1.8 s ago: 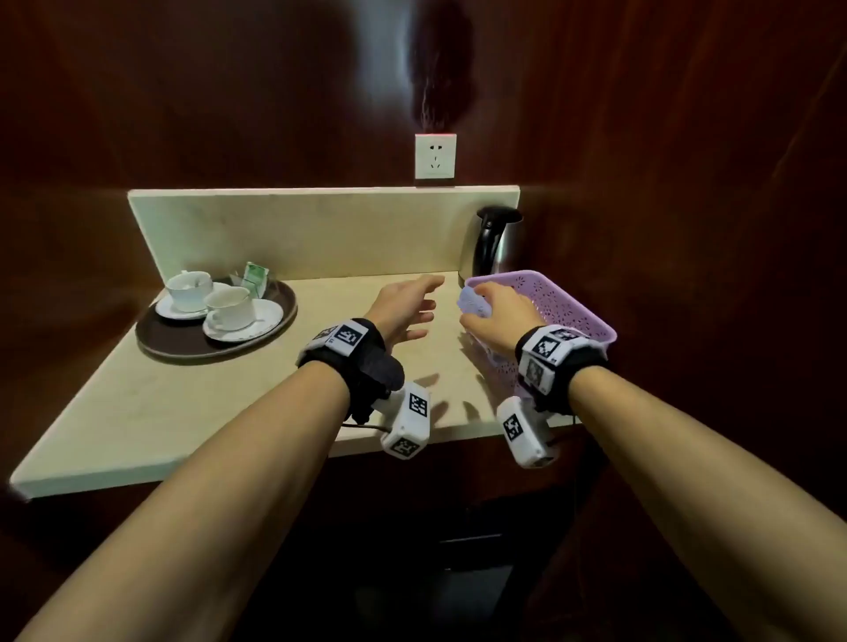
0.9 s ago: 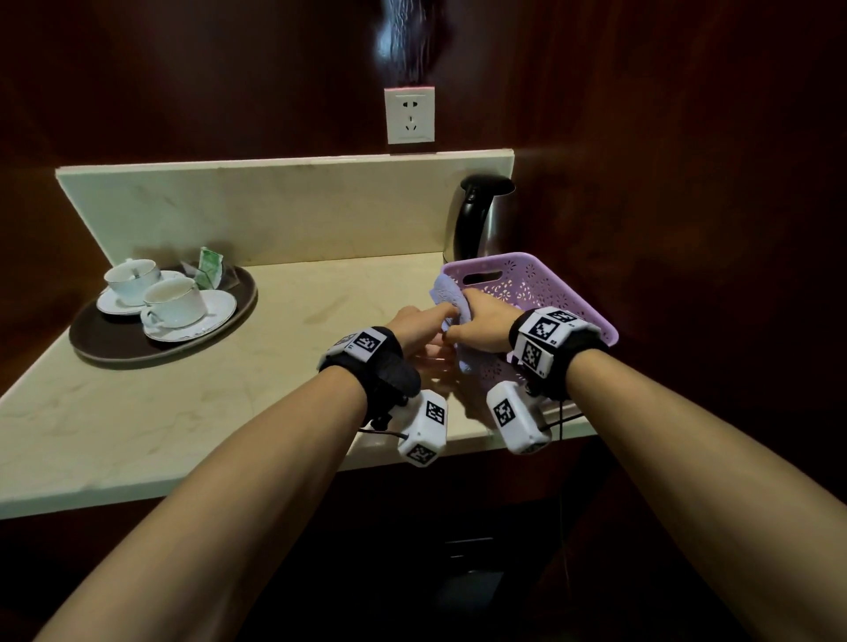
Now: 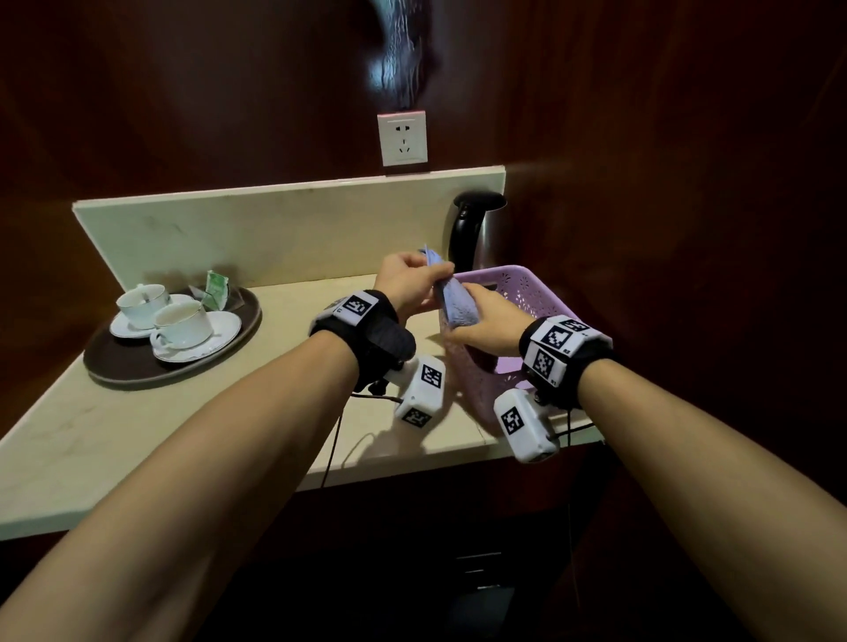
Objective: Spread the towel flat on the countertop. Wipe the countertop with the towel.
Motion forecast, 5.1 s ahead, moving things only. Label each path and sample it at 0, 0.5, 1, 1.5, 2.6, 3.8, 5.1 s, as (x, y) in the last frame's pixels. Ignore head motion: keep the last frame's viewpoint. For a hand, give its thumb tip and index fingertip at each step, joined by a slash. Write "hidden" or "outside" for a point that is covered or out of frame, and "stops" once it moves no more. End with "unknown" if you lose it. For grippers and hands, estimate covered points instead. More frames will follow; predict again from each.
lavender-blue towel: (454, 295) (431, 246) (274, 300) (107, 378) (76, 469) (98, 441) (83, 415)
left hand: (452, 268)/(437, 267) (400, 214)/(397, 219) (249, 269)/(247, 263) (81, 374)/(95, 384) (1, 444)/(2, 423) (91, 455)/(93, 418) (65, 433)/(78, 401)
right hand: (440, 341)/(449, 295) (457, 243)/(438, 235) (283, 250)/(257, 249) (111, 324)/(117, 342) (127, 431)/(152, 422) (100, 456)/(104, 420) (81, 428)/(89, 405)

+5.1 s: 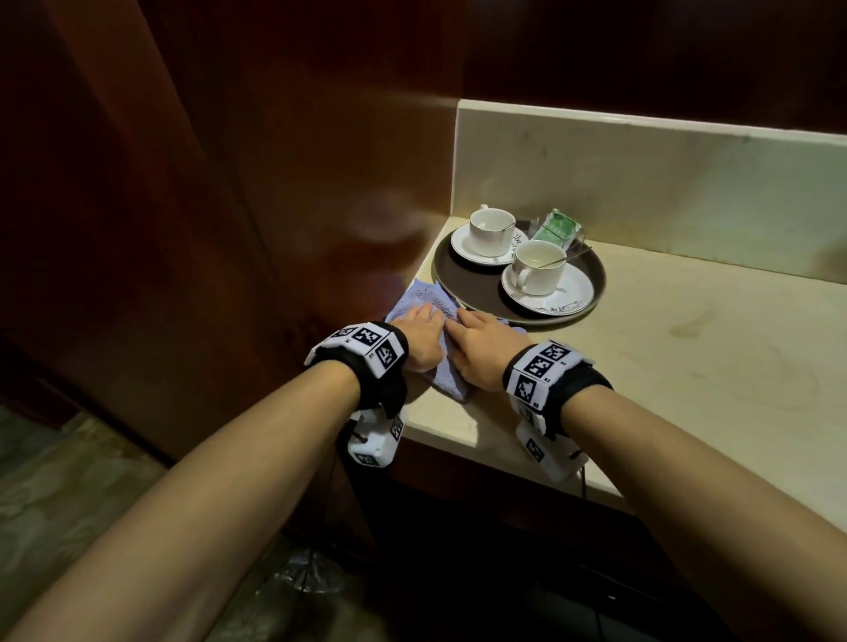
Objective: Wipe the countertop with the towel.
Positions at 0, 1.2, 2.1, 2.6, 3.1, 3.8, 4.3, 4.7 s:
lavender-blue towel: (443, 334) (432, 396) (528, 445) (552, 437) (567, 403) (589, 369) (587, 371) (585, 379)
left hand: (429, 346)/(430, 313) (432, 427)/(418, 366) (525, 483)/(520, 409) (550, 478)/(546, 409) (571, 429)/(558, 377) (604, 385)/(580, 340) (591, 384)/(589, 353) (589, 406)/(579, 351)
right hand: (453, 350)/(450, 325) (432, 439)/(434, 374) (567, 480)/(531, 417) (543, 498)/(554, 419) (575, 433)/(572, 385) (601, 388)/(590, 345) (604, 380)/(590, 344) (604, 394)/(587, 350)

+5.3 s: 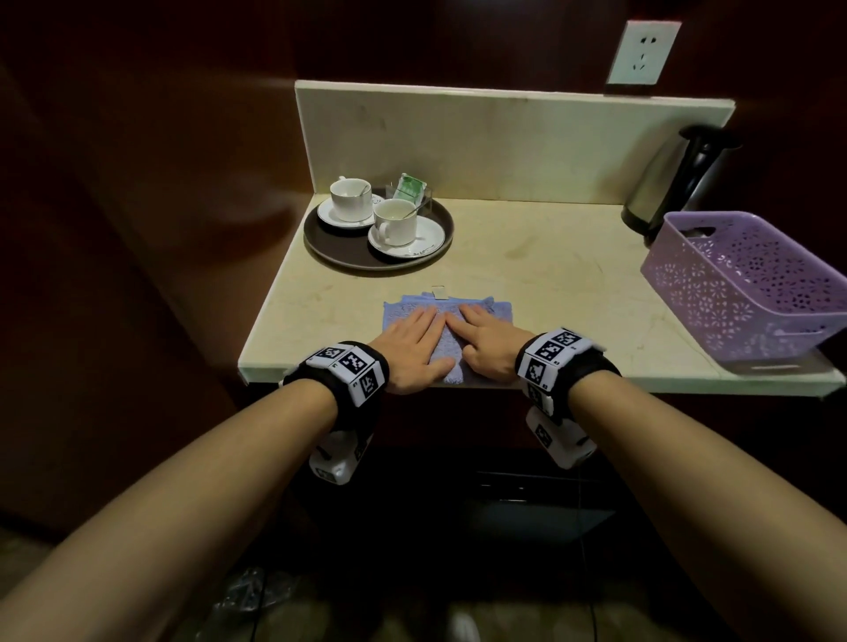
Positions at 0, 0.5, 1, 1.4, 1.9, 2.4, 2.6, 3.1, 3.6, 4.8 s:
lavender-blue towel: (447, 336) (448, 348) (449, 348) (461, 344) (491, 348) (517, 350) (528, 349) (550, 348) (567, 347) (592, 336)
left hand: (452, 361)/(440, 315) (460, 404)/(443, 328) (458, 416)/(445, 328) (474, 415)/(455, 325) (506, 414)/(480, 326) (535, 418)/(505, 328) (545, 416)/(515, 327) (567, 416)/(537, 325) (585, 417)/(557, 327) (598, 356)/(579, 319)
right hand: (465, 347)/(450, 312) (460, 371)/(455, 329) (460, 370)/(460, 327) (473, 367)/(467, 323) (504, 366)/(492, 324) (533, 369)/(516, 326) (545, 368)/(528, 326) (566, 367)/(550, 325) (585, 370)/(568, 326) (605, 361)/(590, 320)

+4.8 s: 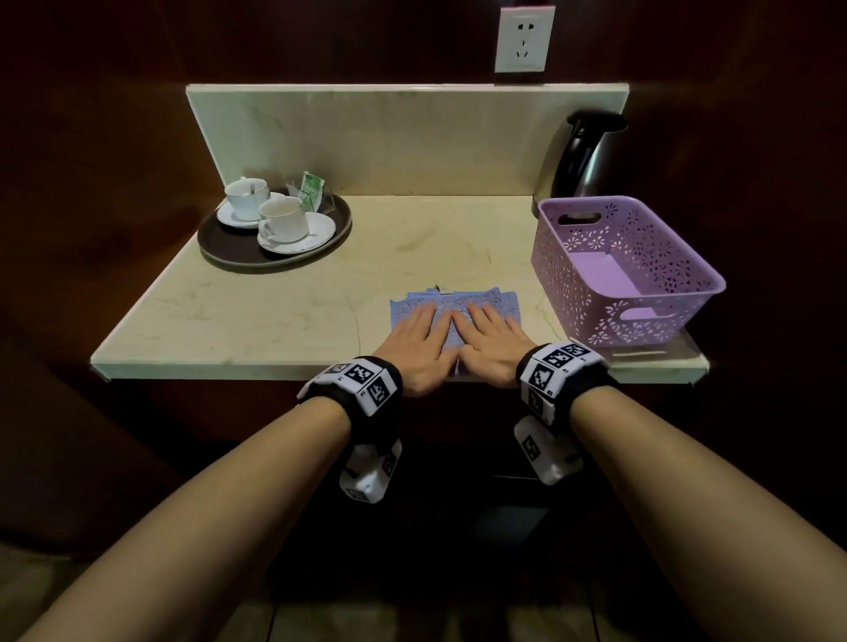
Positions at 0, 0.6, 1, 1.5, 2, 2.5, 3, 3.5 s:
lavender-blue towel: (453, 326) (453, 293) (454, 280) (456, 262) (460, 246) (464, 230) (470, 218) (473, 211)
left hand: (454, 345)/(446, 309) (453, 314)/(443, 285) (451, 299)/(443, 274) (452, 280)/(445, 258) (454, 262)/(450, 242) (462, 244)/(457, 226) (468, 231)/(463, 216) (471, 225)/(467, 210)
right hand: (460, 350)/(456, 310) (456, 315)/(454, 284) (455, 300)/(454, 271) (454, 282)/(455, 255) (456, 264)/(460, 241) (461, 249)/(466, 226) (466, 234)/(472, 215) (469, 225)/(476, 209)

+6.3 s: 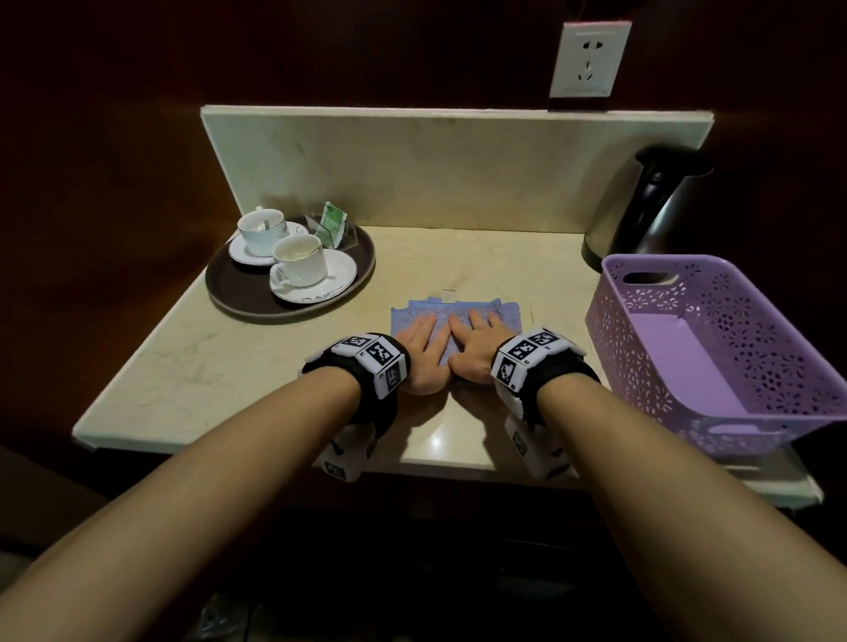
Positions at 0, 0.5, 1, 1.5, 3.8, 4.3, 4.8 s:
lavender-blue towel: (453, 331) (442, 364) (406, 384) (391, 366) (427, 261) (435, 248) (434, 236)
left hand: (453, 358)/(440, 322) (444, 397)/(428, 351) (402, 432)/(398, 363) (382, 406)/(381, 353) unknown
right hand: (453, 352)/(454, 313) (438, 398)/(440, 342) (402, 410)/(409, 359) (383, 396)/(395, 351) (419, 282)/(429, 258) (426, 269)/(433, 245) (422, 260)/(431, 239)

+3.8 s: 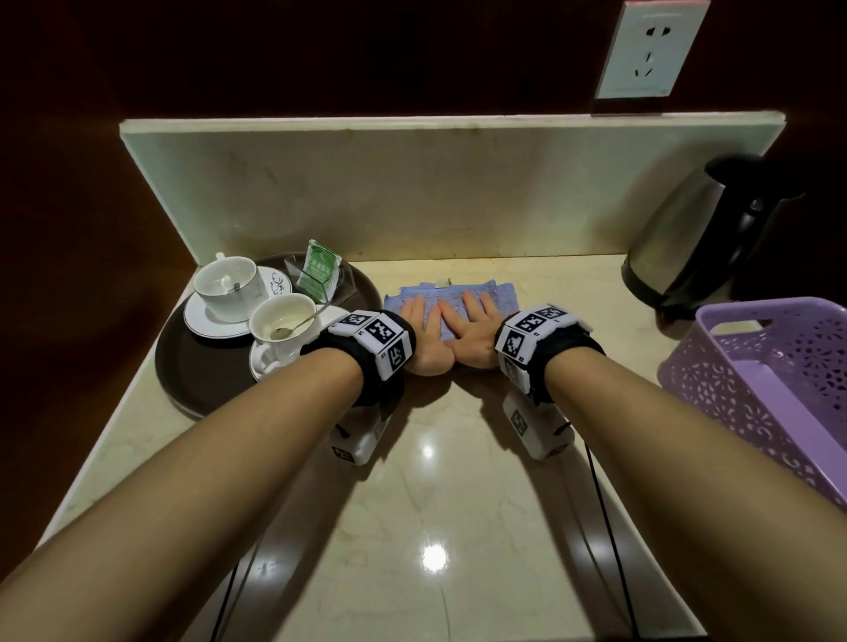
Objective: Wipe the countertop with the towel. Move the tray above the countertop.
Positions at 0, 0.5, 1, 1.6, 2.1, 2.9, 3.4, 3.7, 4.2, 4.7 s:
lavender-blue towel: (449, 310) (450, 287) (449, 272) (450, 274) (445, 283) (456, 290) stops
round brown tray with teacups: (265, 334) (265, 334) (265, 334) (265, 334) (265, 334) (278, 344) (305, 369) (360, 422) (497, 460) (506, 444)
right hand: (442, 338)/(446, 301) (442, 314)/(444, 281) (434, 302)/(438, 271) (444, 301)/(441, 268) (419, 294)/(425, 297) (366, 343)/(380, 338) (399, 376)/(408, 361) (475, 397)/(463, 362) (622, 421)/(614, 412) (632, 349)/(615, 341)

